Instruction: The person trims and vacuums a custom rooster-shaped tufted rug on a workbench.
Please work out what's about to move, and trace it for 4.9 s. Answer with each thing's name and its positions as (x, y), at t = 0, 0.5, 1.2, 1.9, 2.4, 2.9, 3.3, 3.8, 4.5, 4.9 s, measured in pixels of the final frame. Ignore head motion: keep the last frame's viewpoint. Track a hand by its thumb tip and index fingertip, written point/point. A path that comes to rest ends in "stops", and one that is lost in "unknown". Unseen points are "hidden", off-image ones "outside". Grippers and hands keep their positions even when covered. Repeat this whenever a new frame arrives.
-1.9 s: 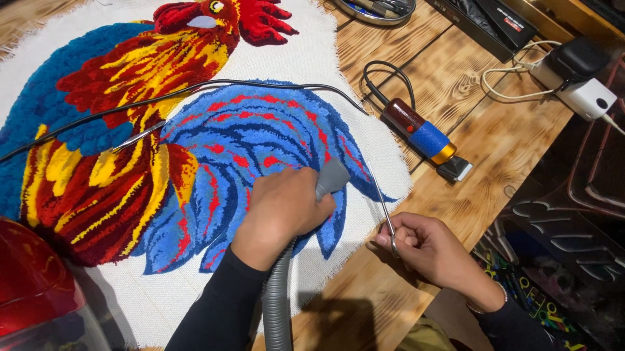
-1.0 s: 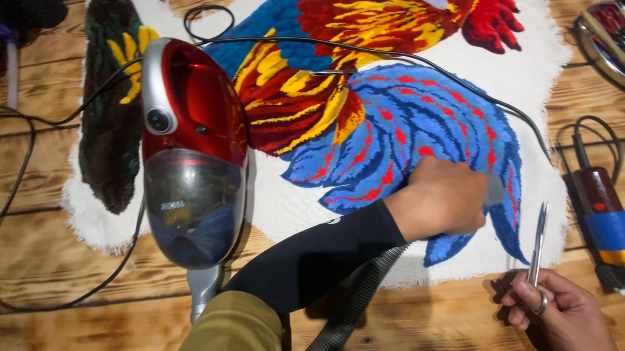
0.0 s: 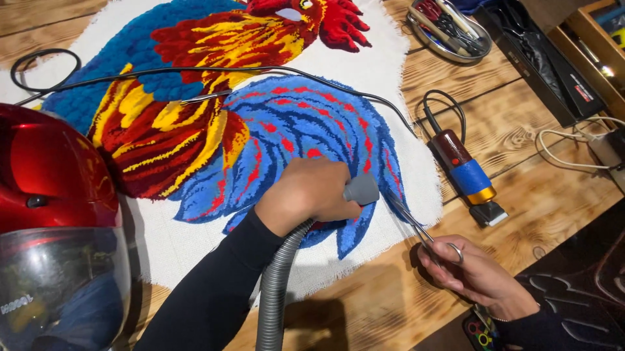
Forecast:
long silver scissors: (421, 231) (408, 225) (407, 224) (409, 221) (414, 223) stops
right hand: (440, 241)/(429, 265) (423, 237)/(419, 259) (422, 238)/(429, 261) (426, 230)/(429, 256) (434, 231)/(433, 257) (428, 240)/(438, 260) (431, 227)/(432, 252) (436, 225)/(435, 252) (438, 226)/(447, 253) (434, 233)/(444, 252)

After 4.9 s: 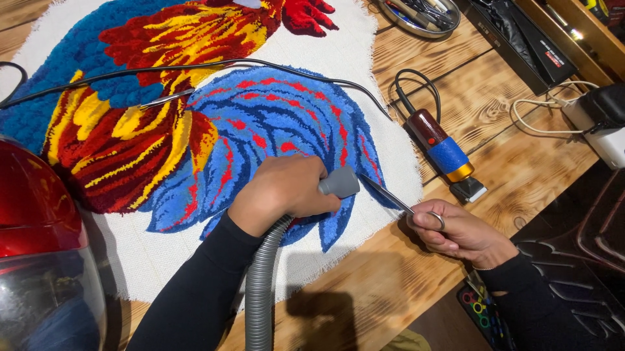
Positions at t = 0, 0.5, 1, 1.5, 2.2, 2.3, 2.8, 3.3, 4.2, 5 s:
grey vacuum hose nozzle: (339, 182) (339, 182) (339, 182) (340, 183) (353, 209) (353, 179) (344, 188) (343, 196) stops
long silver scissors: (400, 204) (399, 202) (400, 202) (400, 203) (410, 201) (410, 202) (407, 230) (395, 228) (388, 224) (386, 223)
left hand: (334, 207)/(316, 188) (334, 207)/(317, 187) (334, 208)/(317, 188) (334, 208)/(316, 190) (345, 229)/(322, 216) (346, 211)/(324, 202) (343, 214)/(320, 204) (334, 221)/(315, 203) stops
right hand: (420, 214)/(431, 232) (421, 204)/(431, 228) (423, 205)/(432, 230) (420, 206)/(429, 229) (431, 219)/(407, 233) (426, 226)/(405, 236) (414, 262)/(415, 264) (396, 261)/(427, 259) (383, 260)/(419, 255) (384, 255)/(416, 252)

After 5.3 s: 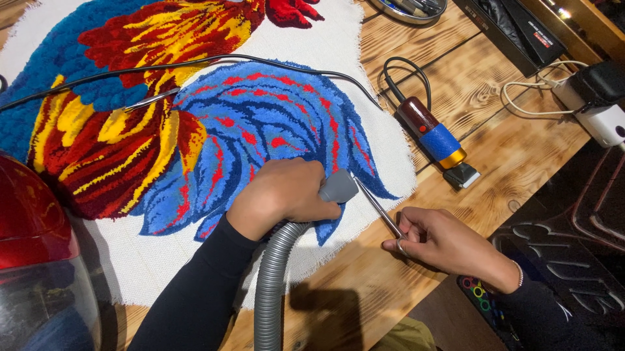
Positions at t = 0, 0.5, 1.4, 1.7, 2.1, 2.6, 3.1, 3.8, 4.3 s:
right hand: (385, 244)/(413, 238) (383, 240)/(412, 235) (378, 238)/(408, 238) (378, 237)/(403, 237) (378, 232)/(399, 237) (379, 226)/(397, 236) (383, 226)/(402, 235) stops

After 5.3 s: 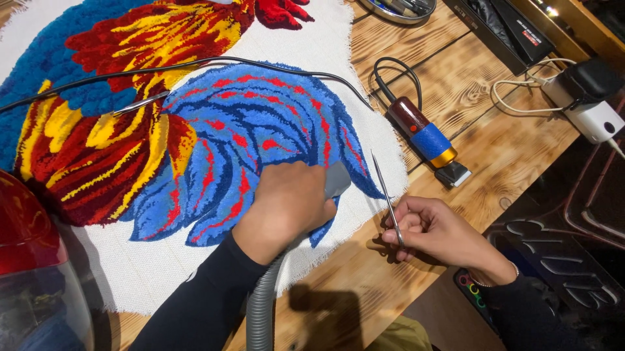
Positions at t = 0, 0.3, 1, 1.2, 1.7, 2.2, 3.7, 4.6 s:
grey vacuum hose nozzle: (336, 179) (343, 172) (325, 168) stops
long silver scissors: (389, 202) (390, 198) (359, 221) (355, 221) (350, 220) (349, 220) (354, 217) (360, 219)
left hand: (327, 202)/(310, 194) (323, 190)/(321, 197) (316, 190)/(301, 179) (317, 192)/(303, 174) (314, 194)/(302, 176) (314, 196)/(303, 179) stops
right hand: (387, 234)/(393, 232) (391, 229)/(392, 227) (354, 246)/(366, 255) (347, 240)/(360, 253) (340, 240)/(353, 250) (344, 232)/(354, 247) (347, 233)/(361, 246) (354, 237)/(369, 247)

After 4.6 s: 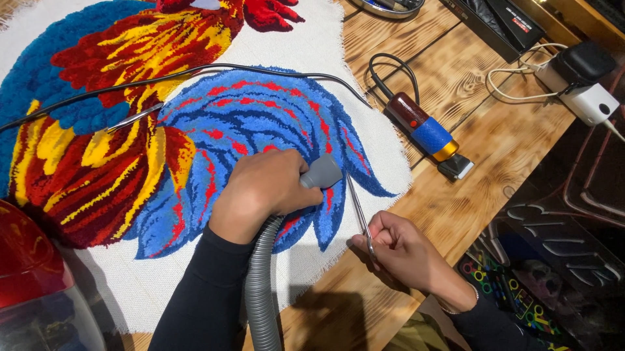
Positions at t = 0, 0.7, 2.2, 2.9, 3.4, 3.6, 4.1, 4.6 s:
grey vacuum hose nozzle: (321, 174) (320, 173) (318, 174) (319, 174) (321, 175) (323, 175) (343, 187) (364, 174)
long silver scissors: (361, 218) (370, 213) (383, 202) (383, 202) (382, 204) (390, 205) (399, 185) (424, 216)
left hand: (316, 196)/(300, 184) (314, 197)/(300, 182) (313, 199)/(297, 184) (313, 199)/(299, 184) (315, 198)/(301, 182) (315, 200)/(302, 184) (333, 202)/(312, 192) (367, 204)/(345, 188)
right hand: (358, 237)/(373, 245) (373, 231)/(385, 246) (395, 217)/(407, 227) (395, 216)/(404, 224) (392, 219)/(404, 228) (394, 222)/(404, 229) (408, 201)/(398, 212) (431, 242)/(431, 237)

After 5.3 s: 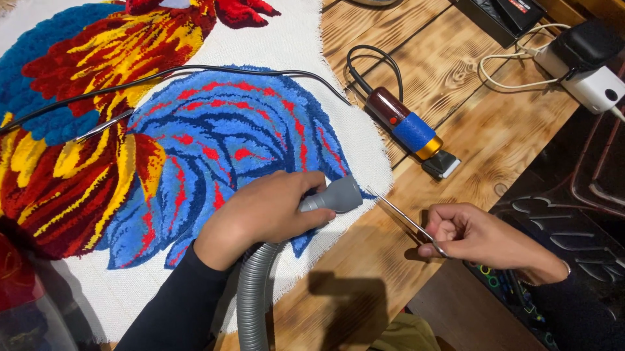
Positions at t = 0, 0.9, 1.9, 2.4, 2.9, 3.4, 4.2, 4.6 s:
long silver scissors: (410, 221) (408, 222) (405, 227) (405, 228) (403, 228) (397, 228) (402, 222) (413, 221)
left hand: (329, 215)/(320, 194) (327, 226)/(319, 203) (328, 224)/(318, 202) (329, 223)/(319, 200) (329, 221)/(317, 200) (329, 221)/(317, 201) (329, 217)/(319, 195) (345, 209)/(331, 194)
right hand: (423, 248)/(440, 244) (426, 251)/(447, 243) (418, 252)/(440, 245) (416, 253)/(438, 249) (415, 252)/(432, 253) (406, 256)/(423, 258) (408, 248)/(419, 253) (417, 244)/(433, 252)

